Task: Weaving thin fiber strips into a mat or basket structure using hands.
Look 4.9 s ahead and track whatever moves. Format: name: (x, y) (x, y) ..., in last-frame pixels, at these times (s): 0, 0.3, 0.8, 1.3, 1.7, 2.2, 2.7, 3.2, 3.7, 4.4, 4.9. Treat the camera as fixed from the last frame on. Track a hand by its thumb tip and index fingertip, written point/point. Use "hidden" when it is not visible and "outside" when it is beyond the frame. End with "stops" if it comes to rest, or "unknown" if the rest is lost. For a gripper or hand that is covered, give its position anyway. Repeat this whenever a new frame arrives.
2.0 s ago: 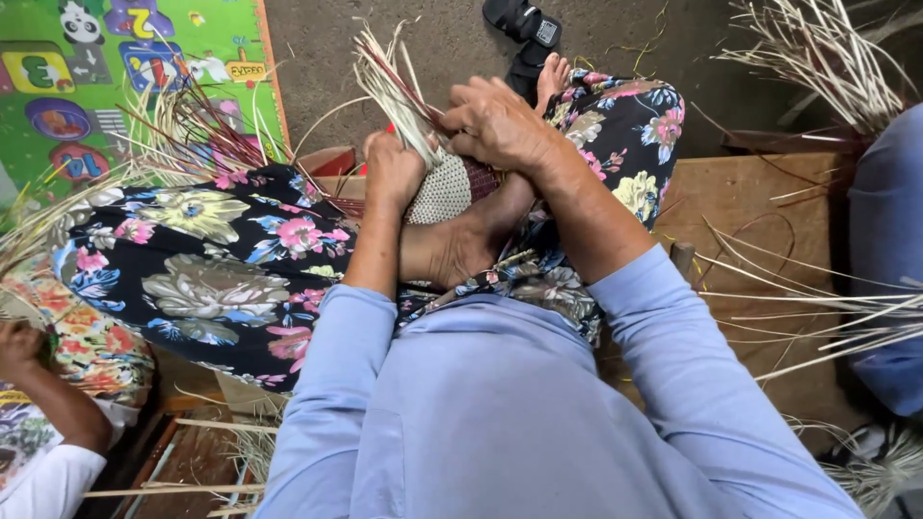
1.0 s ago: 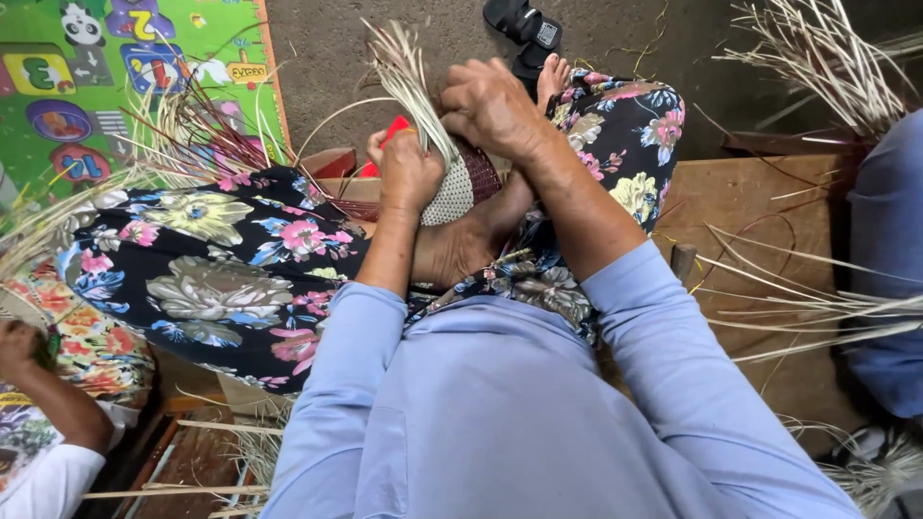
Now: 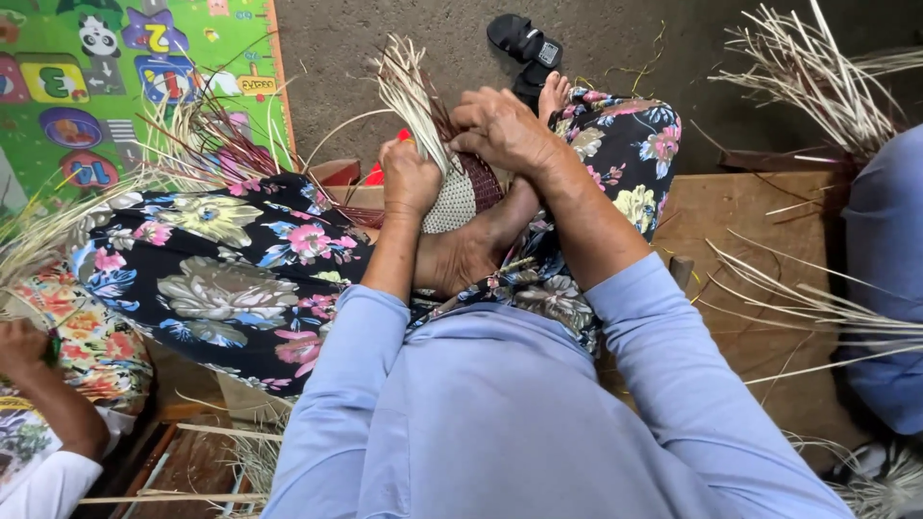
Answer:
partly woven cream and maroon basket with loose strips: (456, 190) (454, 194) (457, 193) (457, 196) (454, 197) (449, 200) (440, 208) (433, 203) (423, 198) (447, 208) (460, 201)
left hand: (425, 157)/(425, 166) (435, 159)/(435, 164) (421, 164)/(421, 173) (427, 164)/(429, 171) (437, 164)/(432, 168) (420, 152)/(427, 156) (373, 115)/(376, 116) (389, 82)/(393, 80) (389, 63)/(394, 41) (278, 28)/(277, 30) (246, 14)/(194, 25)
right hand: (455, 145)/(465, 136) (455, 137)/(463, 134) (456, 144)/(460, 134) (445, 130)/(442, 122) (465, 155)/(468, 151) (398, 122)/(398, 117) (433, 194)/(430, 189) (467, 196)/(437, 190) (447, 256)/(430, 217) (568, 362)/(538, 352) (665, 367)/(644, 376)

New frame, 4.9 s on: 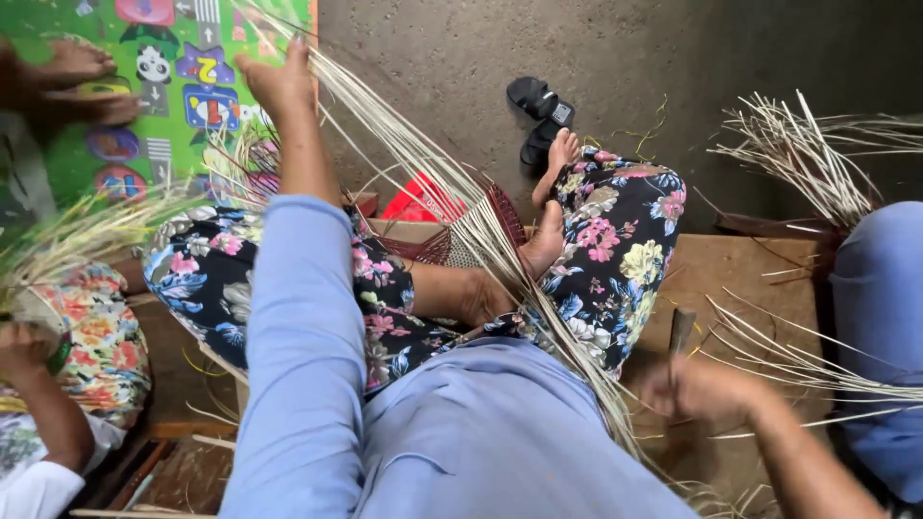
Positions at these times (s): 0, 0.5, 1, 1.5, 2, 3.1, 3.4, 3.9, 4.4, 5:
partly woven cream and maroon basket with loose strips: (476, 231) (472, 227) (468, 229) (489, 225) (491, 222) (495, 227) (503, 229) (485, 222) (494, 232) (486, 220)
left hand: (301, 43)/(250, 47) (476, 159)/(471, 163) (473, 156)/(458, 153) (490, 193)/(485, 180) (487, 193)/(483, 188) (483, 187)/(471, 182) (492, 189)/(483, 188) (467, 176)/(456, 180) (494, 191)/(480, 186) (465, 173)/(456, 178)
right hand: (669, 406)/(648, 413) (492, 174)/(487, 171) (475, 164)/(464, 152) (585, 109)/(587, 110) (488, 173)/(486, 176) (536, 111)/(521, 123) (512, 149)/(508, 161) (482, 161)/(483, 164) (555, 90)/(531, 97) (476, 162)/(479, 164)

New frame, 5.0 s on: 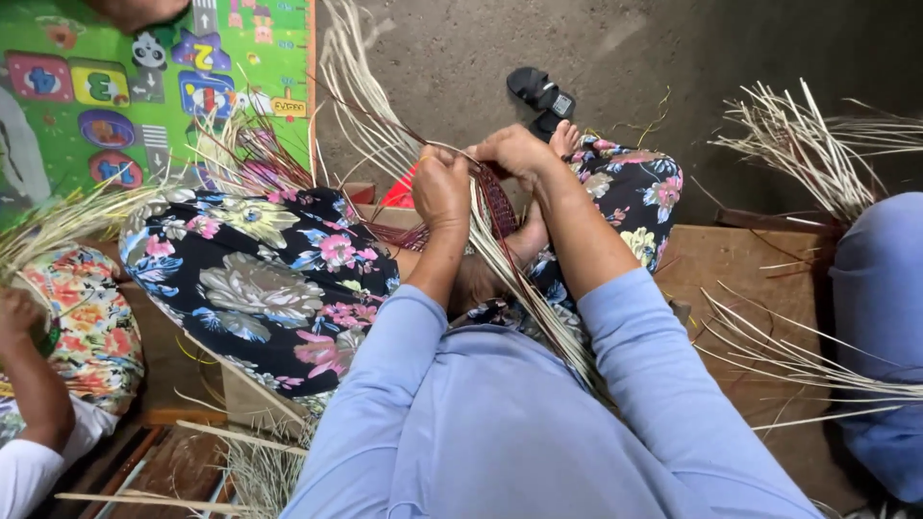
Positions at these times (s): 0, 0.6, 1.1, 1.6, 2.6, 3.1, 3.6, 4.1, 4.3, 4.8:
partly woven cream and maroon basket with loose strips: (483, 211) (464, 232) (463, 221) (466, 223) (475, 224) (473, 223) (482, 225) (480, 217) (473, 218) (454, 231)
left hand: (461, 161)/(453, 167) (456, 177)/(454, 188) (427, 219)/(425, 220) (392, 178)/(402, 187) (438, 224)/(426, 225) (443, 188)/(440, 187) (223, 176)/(215, 163) (98, 251)/(102, 248) (90, 294)/(92, 295) (356, 197)/(357, 186)
right hand: (474, 151)/(476, 153) (441, 196)/(432, 196) (482, 164)/(477, 163) (483, 168)/(482, 169) (489, 166)/(488, 166) (490, 164)/(489, 165) (496, 163)/(494, 168) (496, 157)/(495, 163) (492, 161)/(491, 164) (414, 168)/(408, 160)

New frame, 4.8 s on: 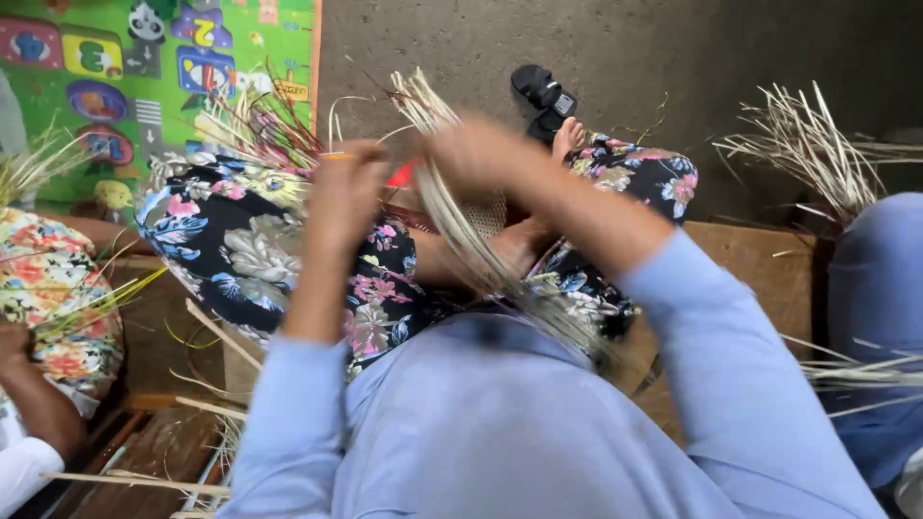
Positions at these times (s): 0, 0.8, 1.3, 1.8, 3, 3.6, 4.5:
left hand: (376, 172)/(376, 161) (444, 186)/(437, 179) (441, 198)/(437, 189) (439, 190)/(430, 193) (442, 179)/(439, 177) (451, 185)/(444, 181) (454, 185)/(441, 187)
right hand: (437, 144)/(429, 137) (468, 174)/(476, 169) (461, 192)/(465, 177) (459, 197)/(473, 188) (463, 184)/(473, 176) (459, 179)/(478, 173) (463, 176)/(474, 170)

